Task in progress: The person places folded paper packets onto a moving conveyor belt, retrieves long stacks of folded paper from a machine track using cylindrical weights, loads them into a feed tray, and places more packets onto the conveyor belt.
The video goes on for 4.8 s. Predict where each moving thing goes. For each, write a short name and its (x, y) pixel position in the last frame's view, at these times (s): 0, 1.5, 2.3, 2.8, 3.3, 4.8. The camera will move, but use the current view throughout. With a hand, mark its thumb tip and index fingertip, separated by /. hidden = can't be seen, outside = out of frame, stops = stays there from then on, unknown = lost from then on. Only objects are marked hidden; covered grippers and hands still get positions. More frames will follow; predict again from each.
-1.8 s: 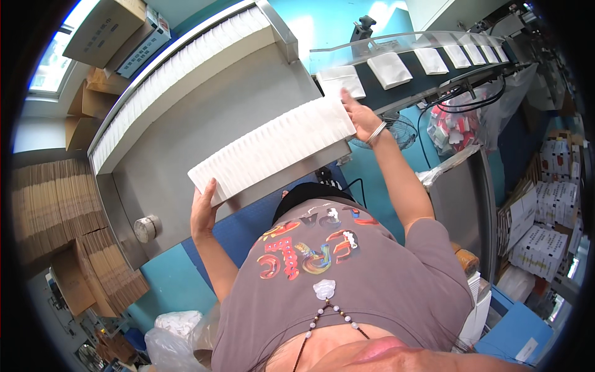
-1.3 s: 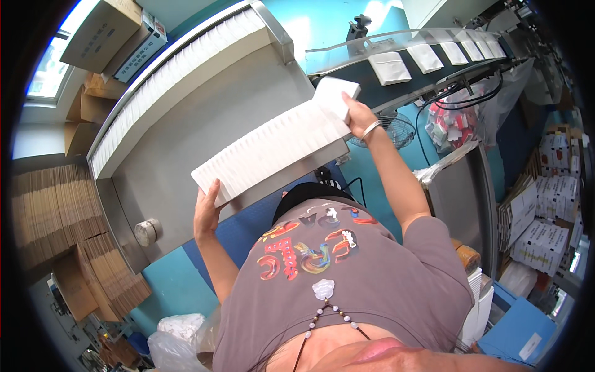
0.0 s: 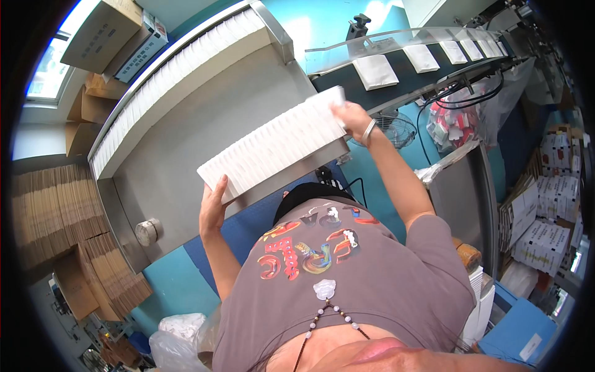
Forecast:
stack of folded white paper: (271, 147) (275, 143) (276, 143) (281, 141) (279, 143) (288, 140)
folded white paper packet: hidden hidden (331, 106) (357, 78) (357, 78) hidden
folded white paper packet: hidden hidden hidden hidden (336, 98) (437, 55)
left hand: (223, 176)/(219, 169) (231, 170)/(226, 163) (238, 167)/(232, 159) (243, 165)/(236, 157) (243, 165)/(237, 156) (247, 155)/(245, 151)
right hand: (329, 105)/(325, 113) (325, 100)/(318, 112) (326, 107)/(323, 114) (328, 98)/(320, 108) (340, 93)/(330, 100) (341, 87)/(328, 99)

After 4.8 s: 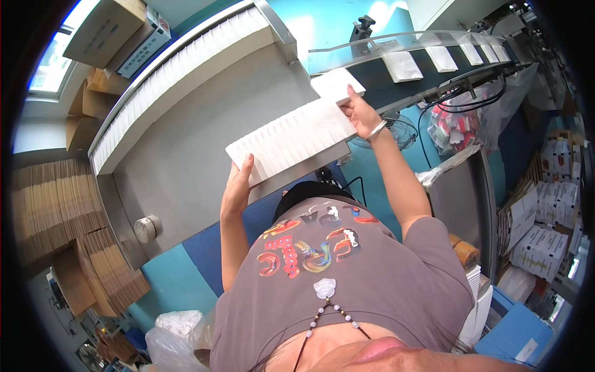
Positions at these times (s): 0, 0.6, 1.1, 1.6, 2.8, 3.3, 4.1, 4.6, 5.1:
folded white paper packet: (337, 86) (381, 75) (381, 75) (381, 75) hidden hidden hidden hidden hidden
folded white paper packet: hidden (333, 91) (344, 84) (344, 84) hidden hidden hidden hidden hidden
folded white paper packet: hidden hidden hidden hidden (332, 94) (375, 75) (375, 75) hidden hidden
left hand: (249, 153)/(247, 149) (252, 152)/(250, 146) (255, 151)/(252, 146) (255, 149)/(252, 142) (262, 144)/(259, 137) (266, 143)/(262, 137) (263, 144)/(258, 137) (264, 145)/(259, 138) (270, 137)/(263, 131)
right hand: (345, 87)/(332, 99) (343, 93)/(329, 101) (320, 116)/(317, 117) (336, 96)/(324, 107) (342, 93)/(330, 100) (317, 111)/(312, 118) (308, 119)/(305, 125) (306, 122)/(306, 124) (319, 106)/(309, 116)

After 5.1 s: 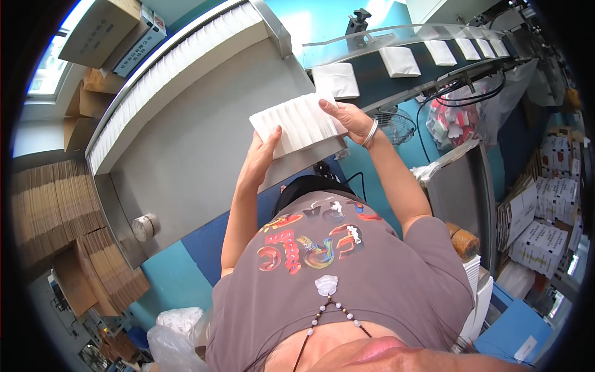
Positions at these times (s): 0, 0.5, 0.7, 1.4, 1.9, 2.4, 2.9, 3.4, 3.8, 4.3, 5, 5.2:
folded white paper packet: hidden (332, 97) (346, 77) (346, 77) hidden hidden hidden hidden hidden hidden hidden hidden
folded white paper packet: hidden hidden hidden hidden hidden hidden hidden hidden hidden (337, 81) (403, 56) (403, 56)
folded white paper packet: hidden hidden hidden hidden hidden hidden hidden hidden hidden hidden (332, 88) (353, 76)
left hand: (278, 126)/(270, 122) (276, 129)/(271, 123) (281, 124)/(276, 121) (289, 123)/(283, 118) (294, 125)/(288, 118) (287, 127)/(281, 121) (307, 118)/(293, 110) (301, 119)/(289, 112) (310, 117)/(295, 108) (303, 117)/(289, 109) (301, 113)/(295, 109) (303, 114)/(295, 108)
right hand: (325, 96)/(314, 107) (337, 93)/(328, 101) (331, 94)/(320, 106) (331, 95)/(319, 106) (318, 113)/(313, 115) (316, 109)/(313, 114) (317, 98)/(312, 105) (335, 92)/(326, 99) (314, 97)/(308, 104) (344, 83)/(332, 90) (343, 85)/(336, 87) (324, 90)/(317, 98)

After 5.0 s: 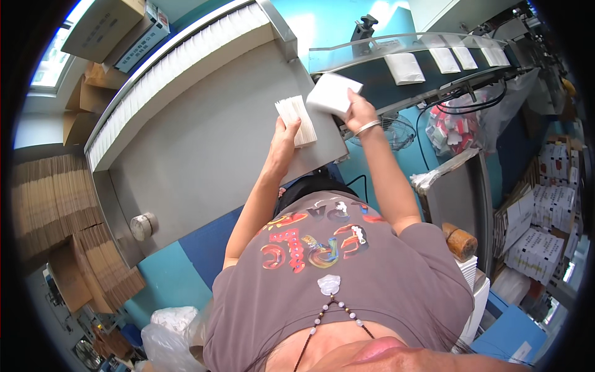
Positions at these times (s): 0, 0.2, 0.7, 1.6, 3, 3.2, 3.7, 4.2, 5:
long stack of folded white paper: hidden hidden hidden hidden (455, 275) (455, 275) (455, 275) (463, 264) (445, 219)
folded white paper packet: (333, 94) (355, 82) (355, 82) hidden hidden hidden hidden hidden hidden
left hand: (301, 119)/(294, 113) (302, 119)/(295, 112) (306, 117)/(297, 110) (322, 127)/(322, 103) (464, 241)/(458, 227) (458, 253)/(457, 231) (445, 259)/(464, 234) (455, 251)/(467, 222) (449, 158)/(437, 134)
right hand: (345, 90)/(337, 92) (325, 96)/(317, 103) (305, 115)/(308, 112) (346, 86)/(350, 80) (450, 317)/(455, 320) (452, 315)/(455, 320) (450, 312)/(450, 312) (458, 302)/(462, 303) (467, 270)/(450, 262)

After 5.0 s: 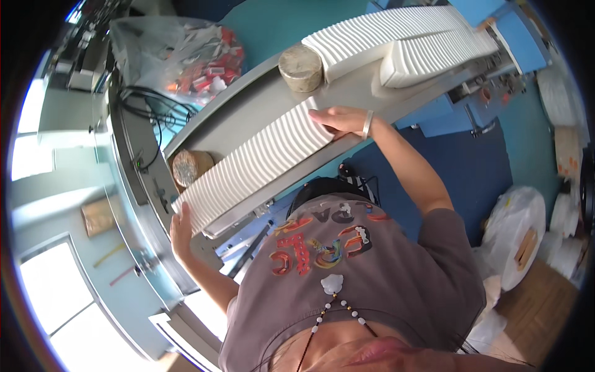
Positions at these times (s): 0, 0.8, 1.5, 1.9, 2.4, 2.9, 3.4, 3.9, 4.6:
long stack of folded white paper: (254, 165) (260, 160) (245, 166) (243, 162) (275, 138) (205, 187) (245, 334) (270, 353) (269, 354)
brown cylindrical weight: (191, 167) (351, 96) (378, 82) (378, 82) (378, 82) hidden hidden hidden hidden
left hand: (186, 202)/(179, 208) (366, 91)/(348, 69) (359, 103)/(367, 74) (179, 207)/(182, 217) (222, 174)/(228, 176) (187, 263)/(182, 250) (266, 364)/(264, 357) (293, 360)/(294, 349) (256, 345)/(244, 329)
right hand: (310, 112)/(317, 123) (276, 135)/(292, 111) (302, 125)/(301, 119) (294, 118)/(295, 114) (331, 108)/(331, 104) (248, 135)/(239, 109) (215, 322)/(212, 309) (243, 370)/(233, 360) outside

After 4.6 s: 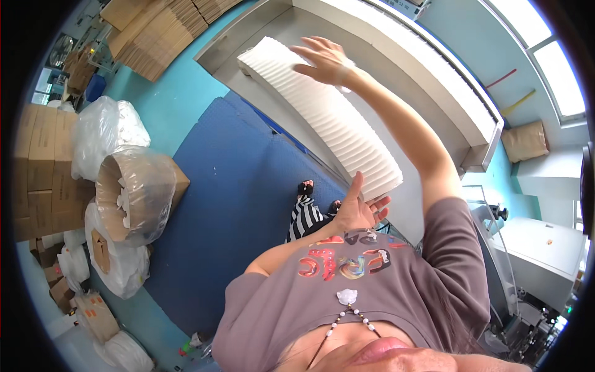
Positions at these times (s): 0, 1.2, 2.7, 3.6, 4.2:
long stack of folded white paper: (327, 116) (367, 138) (368, 158) (372, 160) hidden
folded white paper packet: hidden hidden (451, 217) (489, 264) (489, 264)
folded white paper packet: hidden hidden hidden (445, 222) (480, 251)
left hand: (359, 173)/(378, 179) (304, 93)/(305, 85) (304, 91)/(304, 94) (311, 99)/(309, 98) unknown
right hand: (294, 68)/(292, 48) (417, 181)/(422, 182) (453, 220)/(439, 215) (455, 225)/(446, 219) (457, 227)/(450, 218)

